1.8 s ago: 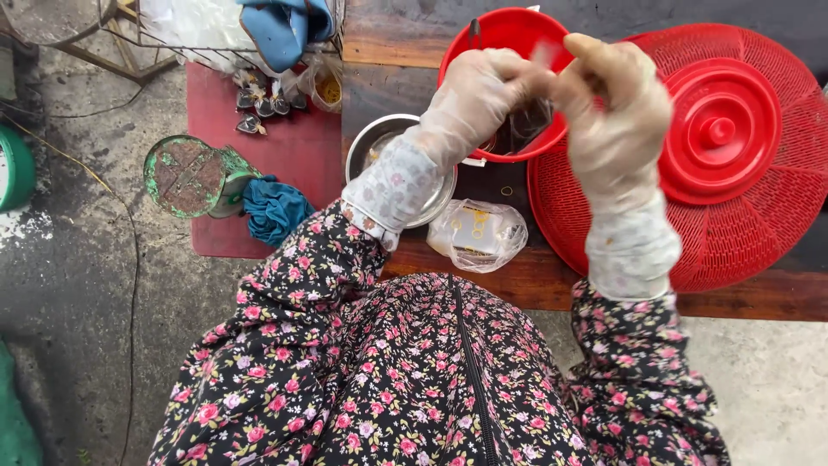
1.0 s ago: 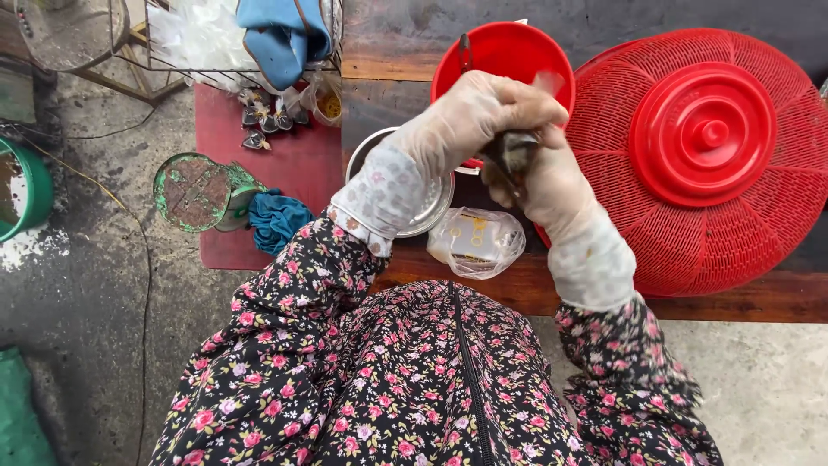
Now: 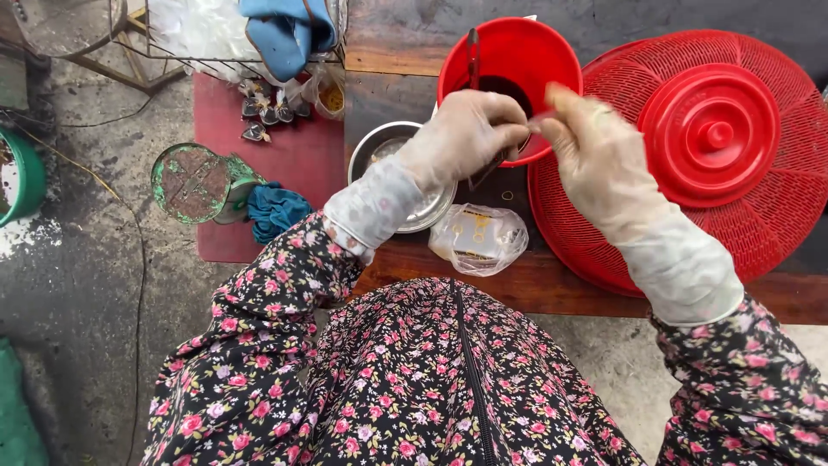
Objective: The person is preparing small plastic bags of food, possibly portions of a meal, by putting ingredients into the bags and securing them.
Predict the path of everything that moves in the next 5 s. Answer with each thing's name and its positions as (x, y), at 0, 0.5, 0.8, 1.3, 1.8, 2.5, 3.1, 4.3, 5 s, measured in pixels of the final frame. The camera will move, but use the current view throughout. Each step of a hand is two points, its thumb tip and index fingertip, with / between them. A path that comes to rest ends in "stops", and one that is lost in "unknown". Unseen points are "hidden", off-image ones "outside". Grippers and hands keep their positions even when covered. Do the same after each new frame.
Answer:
small clear sauce bag: (492, 166) (481, 172) (475, 175) (500, 175) (500, 179) (494, 181) (481, 184) (531, 141) (629, 175)
yellow rubber band: (507, 195) (507, 195) (507, 195) hidden hidden hidden hidden (572, 138) (524, 136)
left hand: (523, 136)/(524, 128) (522, 141)/(522, 132) (517, 141)/(514, 151) (513, 153)/(514, 146) (517, 146)/(517, 143) (501, 162)/(499, 152) (480, 176)/(479, 166) (544, 136)/(530, 118) (613, 137)/(591, 145)
right hand: (540, 133)/(541, 119) (533, 147)/(536, 137) (536, 140)/(525, 122) (524, 144)/(524, 138) (513, 164)/(509, 150) (511, 167)/(511, 158) (508, 190)/(514, 187) (631, 153)/(619, 172) (572, 181)/(555, 202)

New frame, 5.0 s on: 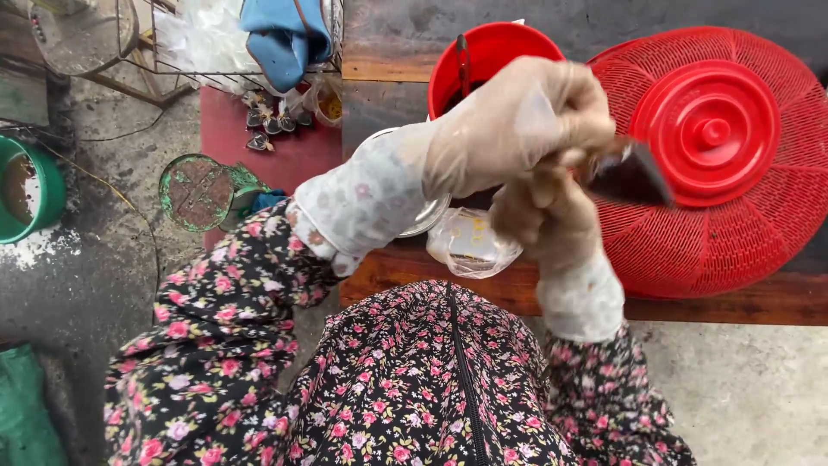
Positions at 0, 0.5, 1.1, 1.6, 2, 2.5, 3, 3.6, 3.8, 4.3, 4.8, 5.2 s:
small clear sauce bag: (627, 177) (492, 140) (514, 134) (514, 127) (506, 123) (510, 132) (485, 130) (472, 155) (467, 164) (431, 202) (392, 204) (391, 207)
yellow rubber band: (527, 138) (501, 137) (496, 157) hidden hidden hidden (482, 151) hidden hidden hidden hidden (385, 213)
left hand: (611, 139)/(590, 146) (490, 121)/(476, 120) (482, 129)/(491, 137) (484, 131)/(490, 138) (476, 131)/(481, 138) (477, 130)/(486, 138) (467, 123)/(473, 136) (467, 133)/(465, 138) (451, 135)/(419, 71) (435, 220)/(444, 171) (390, 204)/(390, 183) (480, 255)/(488, 245)
right hand: (569, 183)/(552, 204) (512, 151)/(508, 148) (497, 159)/(498, 152) (494, 144)/(494, 144) (481, 147)/(479, 139) (498, 150)/(492, 147) (472, 182)/(484, 185) (464, 154)/(466, 125) (453, 161)/(456, 145) (431, 192)/(428, 186) (477, 246)/(477, 245) (492, 245)/(504, 242)

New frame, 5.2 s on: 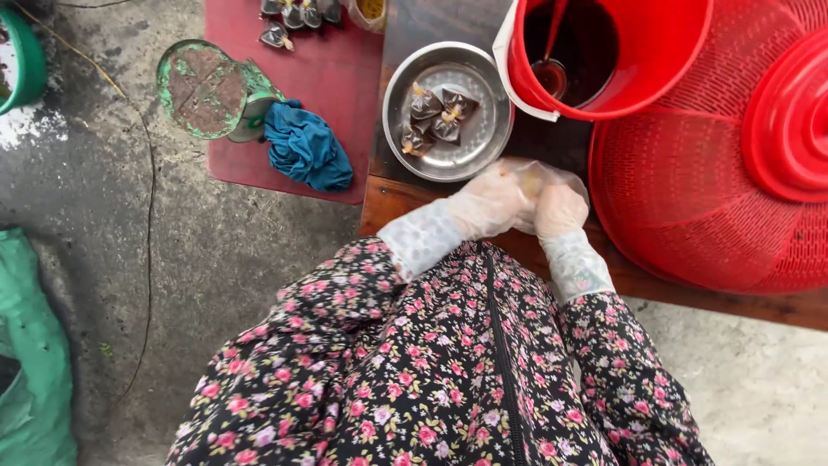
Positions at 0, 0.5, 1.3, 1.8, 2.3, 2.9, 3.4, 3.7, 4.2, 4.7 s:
small clear sauce bag: hidden (532, 173) (543, 148) (547, 131) (556, 133) (561, 153) (519, 108) (513, 118) (503, 134) (494, 82)
left hand: (524, 214)/(536, 204) (504, 186)/(501, 187) (528, 147)/(522, 143) (523, 157)/(516, 150) (530, 169)/(527, 162) (536, 202)/(531, 192) (498, 119)/(501, 121) (494, 143)/(485, 111) (479, 106)/(487, 109) (499, 109)/(472, 102)
right hand: (529, 198)/(541, 196) (546, 195)/(561, 197) (532, 162)/(547, 164) (534, 162)/(544, 167) (589, 146)/(601, 144) (588, 159)/(577, 129) (536, 91)/(534, 86) (481, 145)/(470, 114) (511, 95)/(510, 99) (509, 67)/(511, 67)

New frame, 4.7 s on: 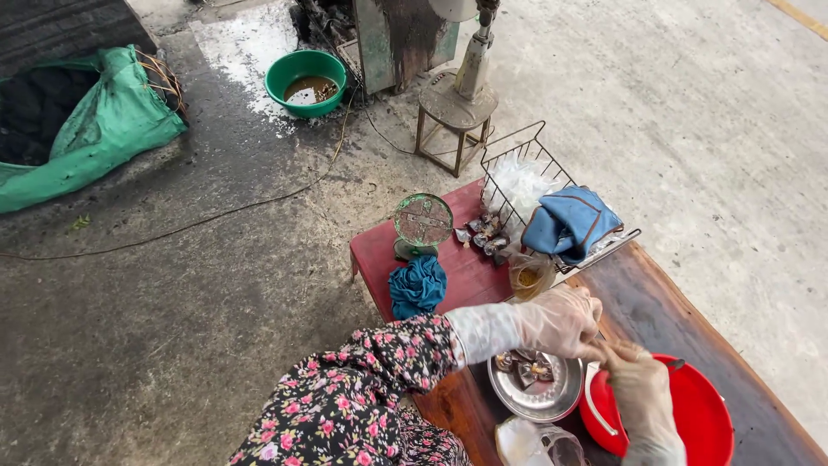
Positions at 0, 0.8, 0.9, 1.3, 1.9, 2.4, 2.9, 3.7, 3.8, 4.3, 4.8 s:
small clear sauce bag: (593, 347) (590, 343) (594, 341) (590, 351) (614, 367) (583, 344) (646, 310) (688, 352) (690, 353) (684, 342) (664, 302)
metal ladle: (673, 366) (673, 366) (673, 366) (673, 366) (673, 366) (651, 389) (673, 431) (697, 445) (680, 443) (686, 454) outside
red plastic bucket: (673, 417) (673, 417) (673, 417) (673, 417) (673, 417) (673, 417) (683, 397) (713, 425) (714, 428) (701, 419) (696, 403)
left hand: (595, 364)/(577, 344) (585, 329)/(585, 333) (591, 336)/(592, 334) (571, 353)/(584, 345) (616, 350)/(636, 344) (587, 342)/(592, 343) (653, 333)/(644, 299) (678, 372)/(702, 340) (680, 375)/(702, 342) (679, 360)/(695, 327) (674, 299)/(669, 296)
right hand: (603, 348)/(599, 349) (599, 349)/(599, 341) (595, 342)/(603, 342) (587, 353)/(604, 340) (604, 403)/(592, 404) (658, 376)/(673, 372) (671, 438)/(674, 434) outside outside outside outside

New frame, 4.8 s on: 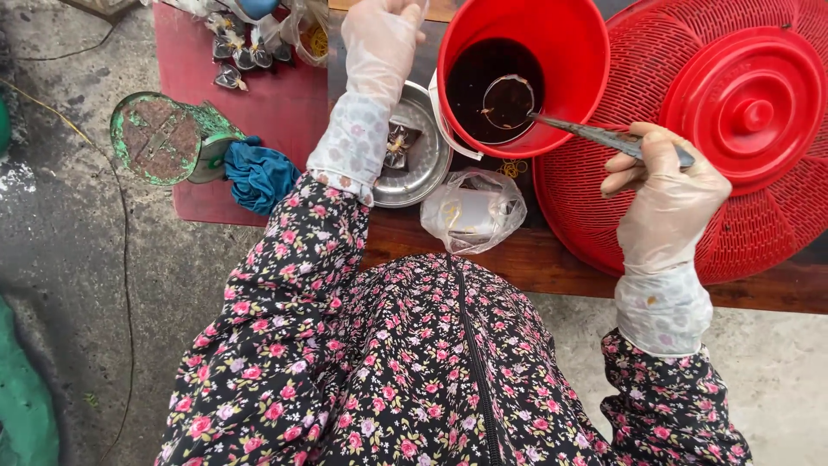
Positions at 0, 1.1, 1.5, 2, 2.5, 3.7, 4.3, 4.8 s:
small clear sauce bag: (414, 8) (519, 108) (523, 96) (522, 91) (516, 87) (524, 125) stops
metal ladle: (576, 129) (643, 143) (624, 155) (588, 160) (575, 124) (547, 55) stops
left hand: outside (520, 129)/(529, 99) (518, 122)/(522, 81) (516, 116)/(520, 73) (499, 101)/(513, 83) (516, 100)/(517, 80) (513, 85)/(516, 80) (513, 88)/(514, 82)
right hand: (655, 130)/(632, 128) (736, 180)/(724, 152) (673, 221)/(681, 199) (597, 247)/(606, 227) (603, 129)/(606, 114) (556, 114)/(563, 116) (547, 113)/(550, 109) (544, 112)/(551, 107)

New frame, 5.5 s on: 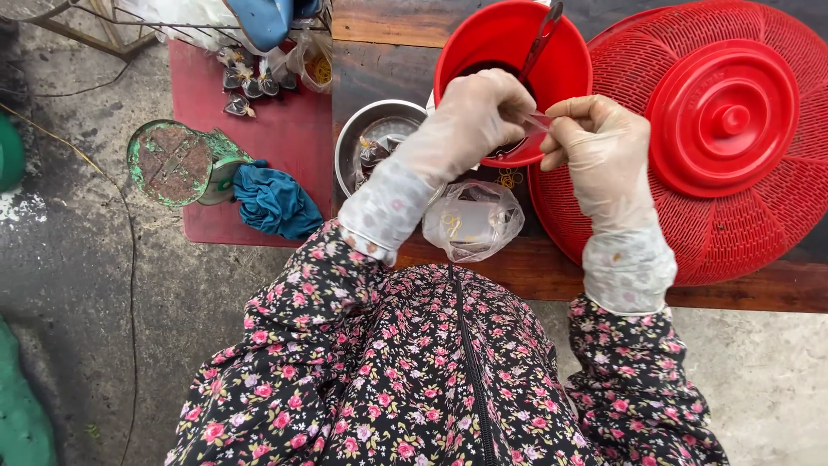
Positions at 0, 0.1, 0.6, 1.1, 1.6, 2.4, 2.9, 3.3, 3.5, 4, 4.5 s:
small clear sauce bag: (524, 129) (523, 132) (539, 126) (544, 131) (553, 98) (535, 140) (497, 161) (500, 163) (502, 164) (498, 170) (516, 170)
left hand: (524, 136)/(531, 107) (539, 121)/(532, 106) (562, 105)/(551, 83) (565, 123)/(576, 80) (570, 72)/(567, 65) (591, 107)/(590, 111) (540, 156)/(564, 76) (553, 135)/(555, 122) (549, 126)/(544, 140) (540, 131)/(534, 135) (538, 155)/(542, 145)
right hand: (556, 119)/(550, 111) (557, 117)/(551, 113) (572, 105)/(583, 99) (573, 97)/(580, 91) (594, 60)/(622, 39) (558, 103)/(532, 110) (585, 141)/(569, 119) (575, 127)/(568, 137) (564, 142)/(543, 108) (564, 138)/(551, 116) (561, 137)/(567, 132)

